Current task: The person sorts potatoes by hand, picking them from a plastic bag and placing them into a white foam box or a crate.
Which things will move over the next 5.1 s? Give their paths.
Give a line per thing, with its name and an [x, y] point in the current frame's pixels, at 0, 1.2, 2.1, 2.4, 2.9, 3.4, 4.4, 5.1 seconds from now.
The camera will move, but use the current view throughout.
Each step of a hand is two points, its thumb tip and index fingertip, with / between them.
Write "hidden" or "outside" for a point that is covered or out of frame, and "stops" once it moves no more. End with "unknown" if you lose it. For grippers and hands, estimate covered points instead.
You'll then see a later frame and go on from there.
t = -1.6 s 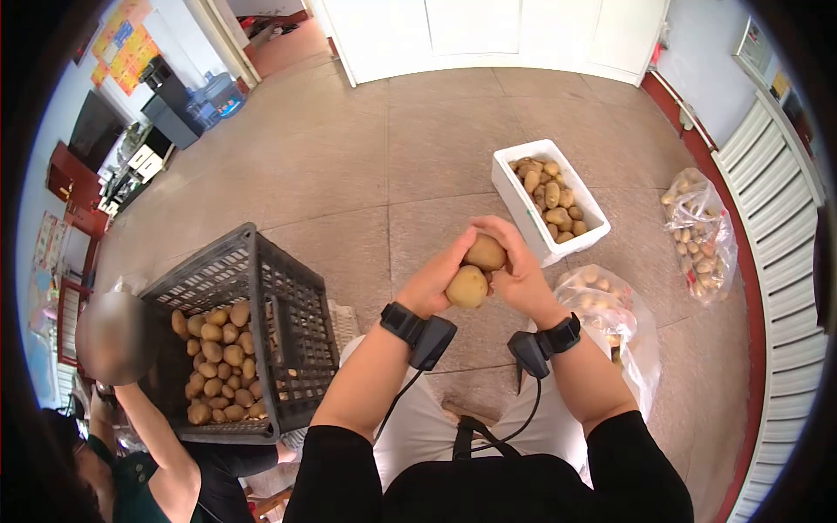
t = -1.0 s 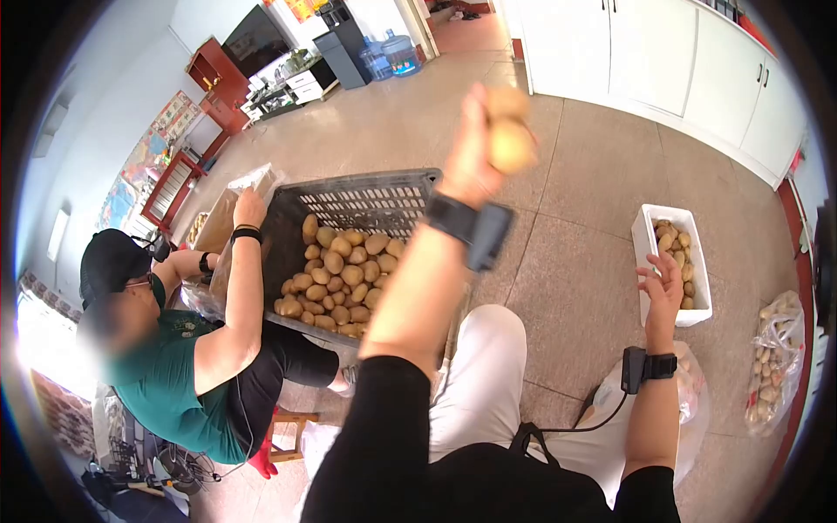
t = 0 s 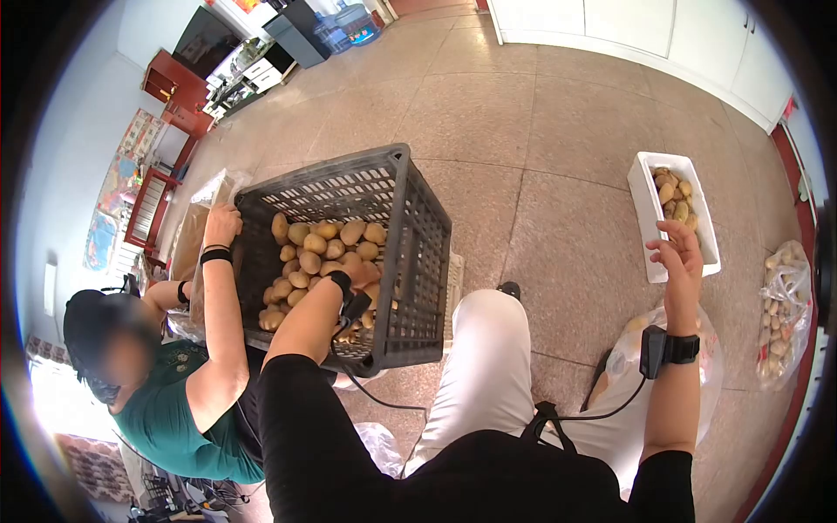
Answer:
pair of potatoes: hidden hidden hidden hidden hidden hidden [668, 400] [647, 279]
large clear plastic bag of potatoes: [660, 366] [660, 366] [687, 383] [683, 386] [668, 387] stops
left hand: [379, 269]/[368, 261] [625, 243]/[616, 227] [635, 258]/[636, 239] [631, 259]/[634, 242] [634, 263]/[637, 244] [634, 262]/[636, 243] [656, 274]/[650, 263] [642, 229]/[664, 257]
right hand: [665, 246]/[667, 223] [665, 423]/[663, 421] [638, 336]/[637, 337] [650, 348]/[651, 346] [635, 381]/[642, 370] [628, 372]/[643, 362] [662, 402]/[670, 392] [633, 309]/[655, 278]

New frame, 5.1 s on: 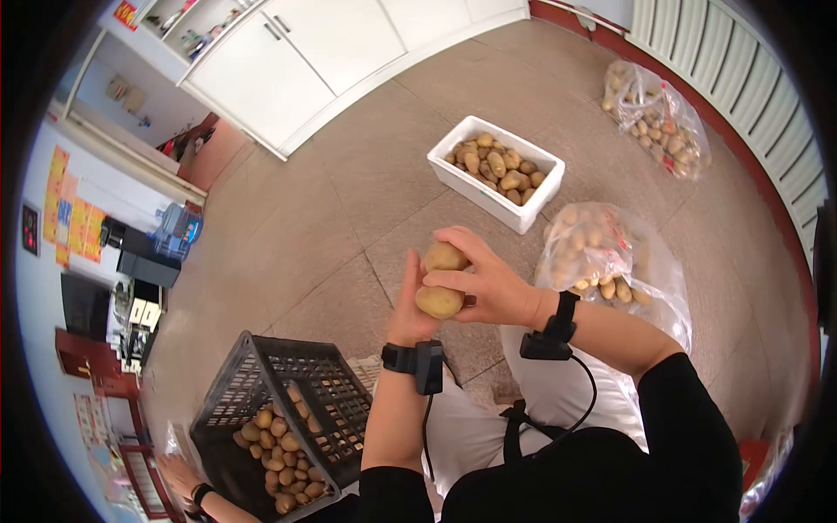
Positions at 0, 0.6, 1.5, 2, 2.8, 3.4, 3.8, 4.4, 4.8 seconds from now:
pair of potatoes: [442, 281] [394, 280] [230, 393] hidden hidden hidden hidden hidden hidden
large oblong potato: hidden hidden hidden hidden hidden hidden [596, 303] [444, 230] [415, 239]
left hand: [406, 252]/[451, 245] [360, 263]/[393, 256] [210, 370]/[224, 374] [304, 387]/[297, 385] [366, 253]/[355, 237] [444, 236]/[442, 233] [449, 242]/[449, 238] [440, 259]/[433, 226] [418, 259]/[408, 232]
right hand: [453, 311]/[430, 285] [471, 226]/[477, 194] [466, 230]/[465, 208] [451, 246]/[458, 222] [591, 235]/[583, 238] [572, 307]/[575, 301] [602, 295]/[592, 286] [468, 237]/[447, 207] [436, 257]/[419, 217]

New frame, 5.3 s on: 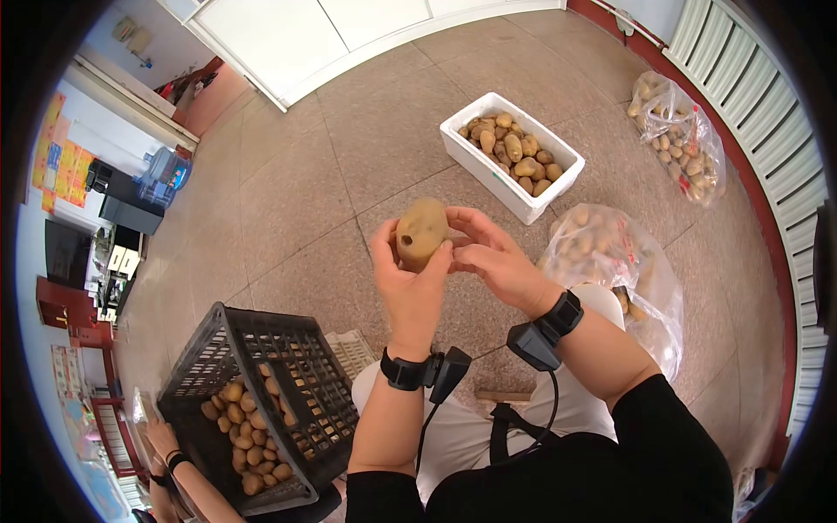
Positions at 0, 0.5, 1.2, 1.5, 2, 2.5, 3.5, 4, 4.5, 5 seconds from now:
large oblong potato: [421, 233] [438, 239] [412, 243] [431, 235] [442, 229] [451, 229] [438, 249] [369, 254] [356, 256] [410, 253]
small yellow potato: hidden hidden hidden hidden hidden hidden [623, 283] [434, 212] [398, 257] [451, 276]
small brown potato: hidden hidden hidden hidden hidden hidden [630, 307] [462, 246] [449, 263] [449, 225]
left hand: [445, 245]/[404, 220] [457, 253]/[414, 228] [406, 224]/[400, 216] [428, 216]/[419, 209] [441, 210]/[431, 205] [448, 213]/[442, 207] [425, 232]/[434, 224] [334, 252]/[375, 227] [328, 254]/[370, 239] [374, 245]/[423, 224]
right hand: [458, 249]/[443, 212] [461, 236]/[446, 219] [640, 291]/[632, 293] [626, 321]/[625, 321] [598, 321]/[604, 318] [605, 304]/[611, 302] [638, 285]/[628, 274] [463, 201]/[443, 201] [436, 223]/[421, 222] [472, 198]/[447, 198]

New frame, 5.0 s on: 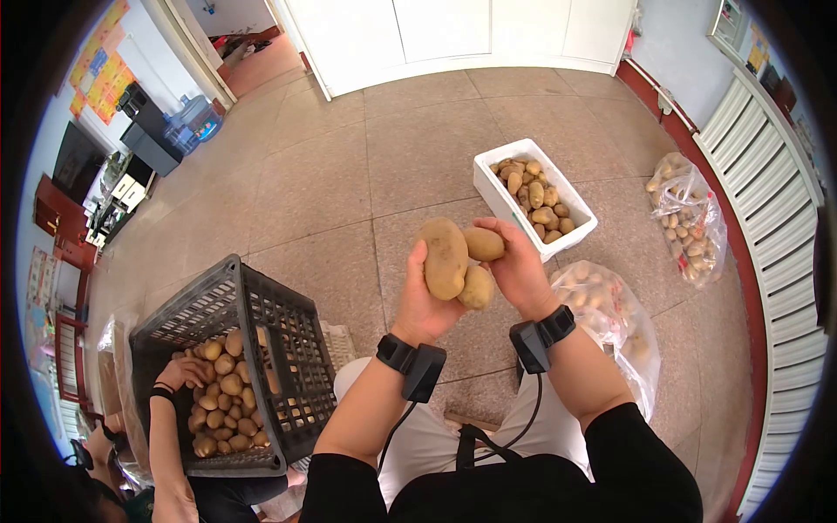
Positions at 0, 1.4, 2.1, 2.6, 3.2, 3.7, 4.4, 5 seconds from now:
large oblong potato: [443, 258] [188, 326] hidden hidden hidden hidden hidden hidden
small yellow potato: [475, 286] [208, 345] hidden hidden hidden hidden hidden hidden
large clear plastic bag of potatoes: [608, 327] [608, 327] [608, 327] [608, 327] [608, 327] [606, 350] [622, 368] [642, 369]
left hand: [415, 241]/[460, 236] [172, 309]/[188, 313] [243, 335]/[233, 327] [306, 299]/[275, 243] [490, 258]/[478, 249] [482, 245]/[476, 240] [468, 255]/[462, 249] [452, 257]/[448, 246]
right hand: [508, 224]/[485, 220] [545, 217]/[514, 215] [549, 214]/[520, 213] [619, 221]/[589, 214] [591, 346]/[582, 351] [585, 315]/[584, 316] [649, 386]/[644, 384] [620, 311]/[611, 310]

